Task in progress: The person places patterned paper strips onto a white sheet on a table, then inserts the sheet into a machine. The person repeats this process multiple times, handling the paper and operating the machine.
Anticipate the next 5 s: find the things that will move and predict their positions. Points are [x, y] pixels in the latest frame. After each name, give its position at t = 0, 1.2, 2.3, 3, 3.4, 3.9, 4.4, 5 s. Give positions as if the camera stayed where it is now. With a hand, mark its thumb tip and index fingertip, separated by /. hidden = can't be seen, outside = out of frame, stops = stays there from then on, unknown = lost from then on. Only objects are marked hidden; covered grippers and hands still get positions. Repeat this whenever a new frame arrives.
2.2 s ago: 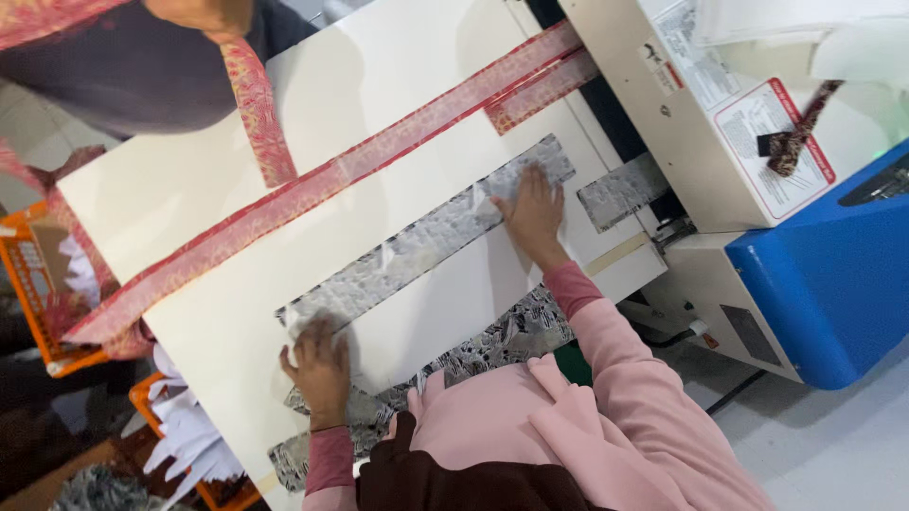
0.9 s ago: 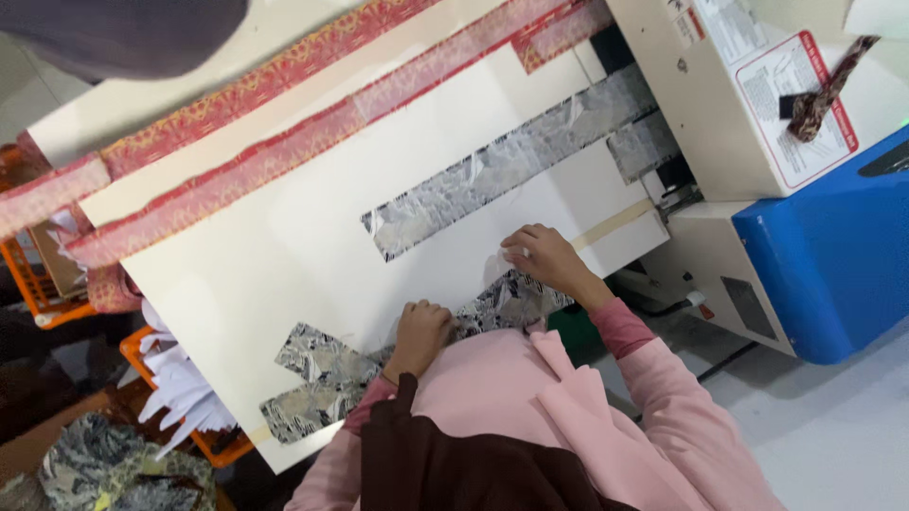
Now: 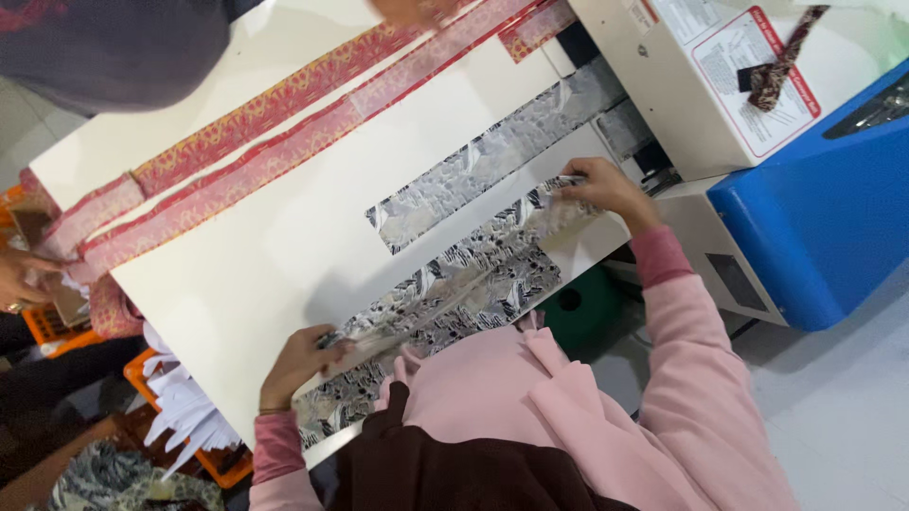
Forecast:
black and grey patterned strip: [454, 267] [392, 271] stops
translucent white strip: hidden outside outside outside [769, 103] [404, 247] [416, 259] [415, 247]
left hand: [347, 349]/[346, 348] [254, 300]/[244, 290] outside outside [467, 74]/[461, 51] [253, 317]/[215, 293] [304, 343]/[259, 336] [317, 333]/[306, 339]
right hand: [554, 197]/[563, 186] outside outside outside [629, 123]/[623, 99] [555, 195]/[551, 180] [545, 179]/[566, 143] [573, 154]/[591, 119]

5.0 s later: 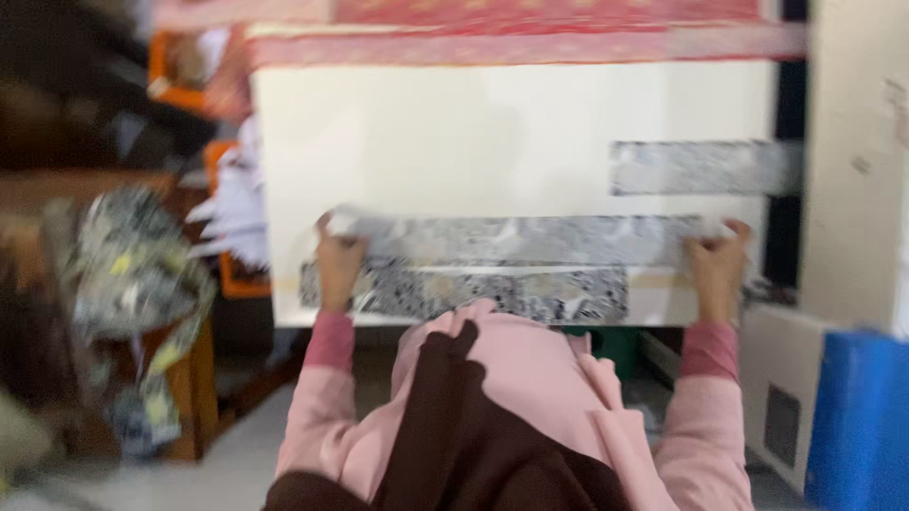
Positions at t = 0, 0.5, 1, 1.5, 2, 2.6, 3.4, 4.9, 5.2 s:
black and grey patterned strip: [525, 241] [525, 241] [524, 242] [566, 256] [594, 255] [648, 258] stops
black and grey patterned strip: [462, 288] [462, 288] [462, 288] [462, 288] [462, 288] [462, 288] [462, 288] [486, 312] [412, 310]
translucent white strip: [525, 238] [537, 232] [527, 242] [552, 249] [586, 251] [648, 258] stops
left hand: [365, 238]/[352, 236] [377, 242]/[341, 213] [368, 256]/[351, 234] [414, 280]/[412, 253] [460, 281]/[464, 250] [486, 288]/[482, 270] [495, 271]/[493, 265] [470, 337]/[470, 324] [341, 309]/[348, 294]
right hand: [687, 240]/[727, 222] [700, 235]/[743, 218] [686, 242]/[723, 225] [617, 240]/[682, 242] [666, 229]/[740, 246] [593, 247]/[620, 228] [514, 280]/[517, 268] [533, 288]/[559, 249] [531, 294]/[564, 249]

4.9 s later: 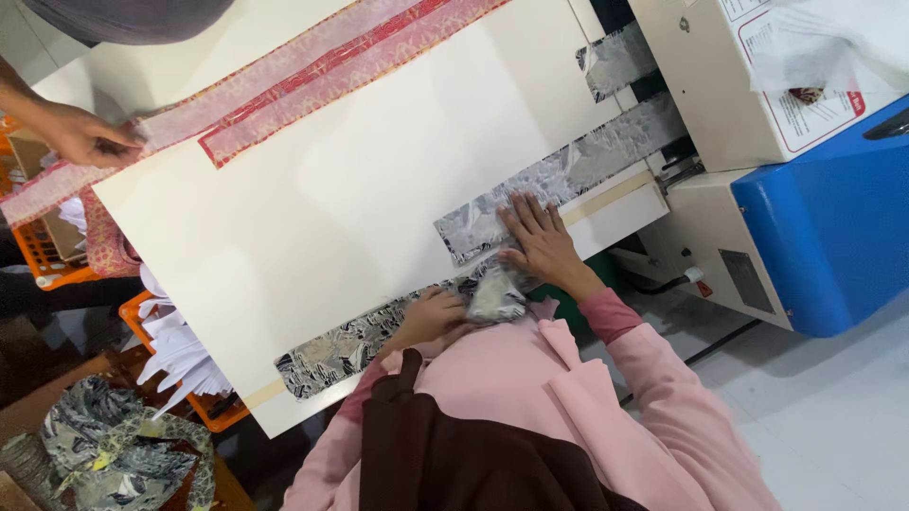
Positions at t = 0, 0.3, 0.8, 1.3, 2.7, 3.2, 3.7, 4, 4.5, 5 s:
black and grey patterned strip: [454, 302] [390, 337] [242, 395] [403, 346] [375, 217] [388, 209] stops
translucent white strip: hidden hidden hidden hidden [880, 29] [805, 24] outside outside outside outside
left hand: [468, 329]/[462, 318] [338, 370]/[339, 352] [224, 393]/[229, 387] [395, 347]/[405, 334] [257, 262]/[225, 254] [368, 179]/[363, 132] [681, 15]/outside outside outside outside
right hand: [499, 255]/[502, 208] [500, 261]/[505, 205] [484, 282]/[482, 225] [437, 346]/[432, 319] [697, 47]/[702, 26] [803, 7]/outside outside outside [863, 47]/outside outside

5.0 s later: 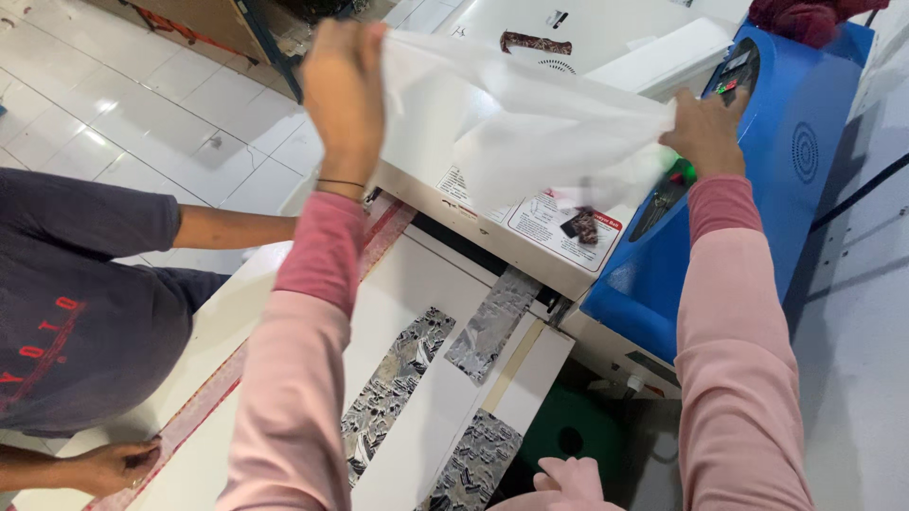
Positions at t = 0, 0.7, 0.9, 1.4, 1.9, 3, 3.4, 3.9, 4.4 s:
translucent white strip: [518, 106] [373, 191] [331, 258] [352, 419] [369, 431] [368, 437] [364, 440] [369, 417] [373, 414]
left hand: [377, 26]/[365, 41] [220, 188]/[219, 187] [157, 326]/[130, 341] outside outside outside outside outside outside
right hand: [652, 141]/[674, 99] [514, 200]/[496, 180] [524, 193]/[520, 184] [475, 280]/[476, 272] [451, 312]/[459, 289] [460, 307]/[467, 298] [457, 307]/[464, 292] [454, 292]/[459, 276] [460, 290]/[464, 276]

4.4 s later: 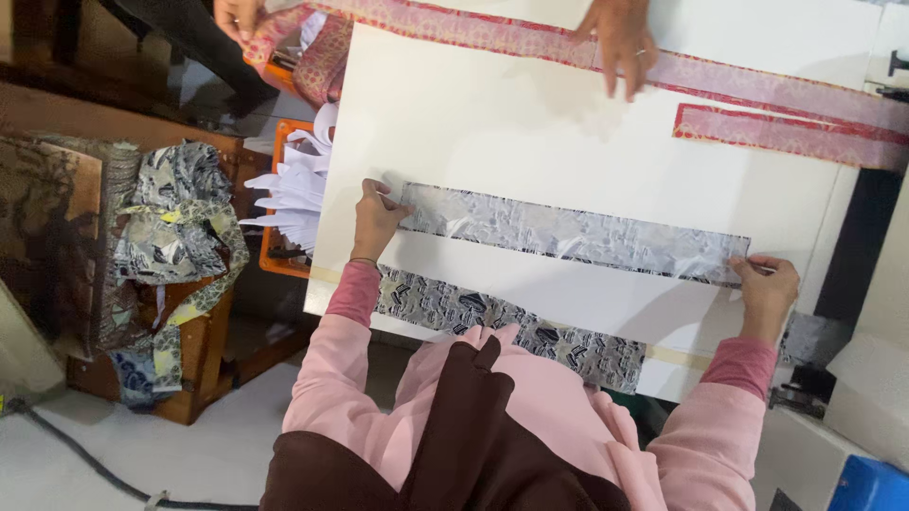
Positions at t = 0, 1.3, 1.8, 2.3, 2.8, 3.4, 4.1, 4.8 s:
black and grey patterned strip: [575, 234] [669, 278] [725, 291] [776, 314] stops
black and grey patterned strip: [504, 321] [504, 321] [504, 321] [512, 345] [514, 342] [563, 322] [557, 299] [550, 294]
translucent white strip: [572, 233] [693, 289] [739, 297] [776, 314] stops
left hand: [410, 209]/[385, 192] [486, 271]/[490, 236] [535, 277]/[543, 239] [519, 346]/[517, 337] [516, 339]/[517, 326] [472, 297]/[468, 284] [437, 261]/[424, 256] [619, 315]/[625, 297]
right hand: [733, 259]/[754, 259] [706, 264]/[776, 278] [763, 267]/[831, 294] [641, 328]/[650, 319] [595, 369]/[604, 354] [718, 332]/[731, 337] [745, 331]/[752, 336] [848, 371]/[826, 362]

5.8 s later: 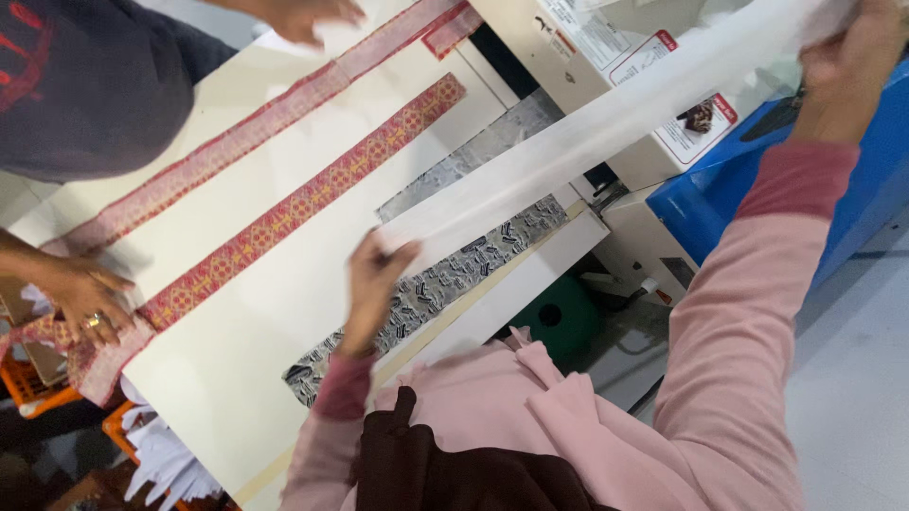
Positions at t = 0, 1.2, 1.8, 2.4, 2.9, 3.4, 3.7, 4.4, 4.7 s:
translucent white strip: [604, 125] [431, 314] [426, 322] [412, 391] [405, 320] [402, 323] [411, 306] [412, 305] [402, 311]
left hand: [414, 250]/[407, 239] [309, 397]/[301, 392] [303, 407]/[299, 405] outside [284, 411]/[281, 407] [291, 407]/[272, 406] [290, 402]/[281, 401] [289, 401]/[266, 404] [272, 411]/[256, 404]
right hand: outside [610, 92]/[625, 77] [621, 146]/[616, 140] [528, 262]/[512, 245] [536, 231]/[545, 204] [534, 225]/[551, 195] [537, 211]/[548, 208] [544, 208]/[551, 182] [498, 257]/[504, 230]

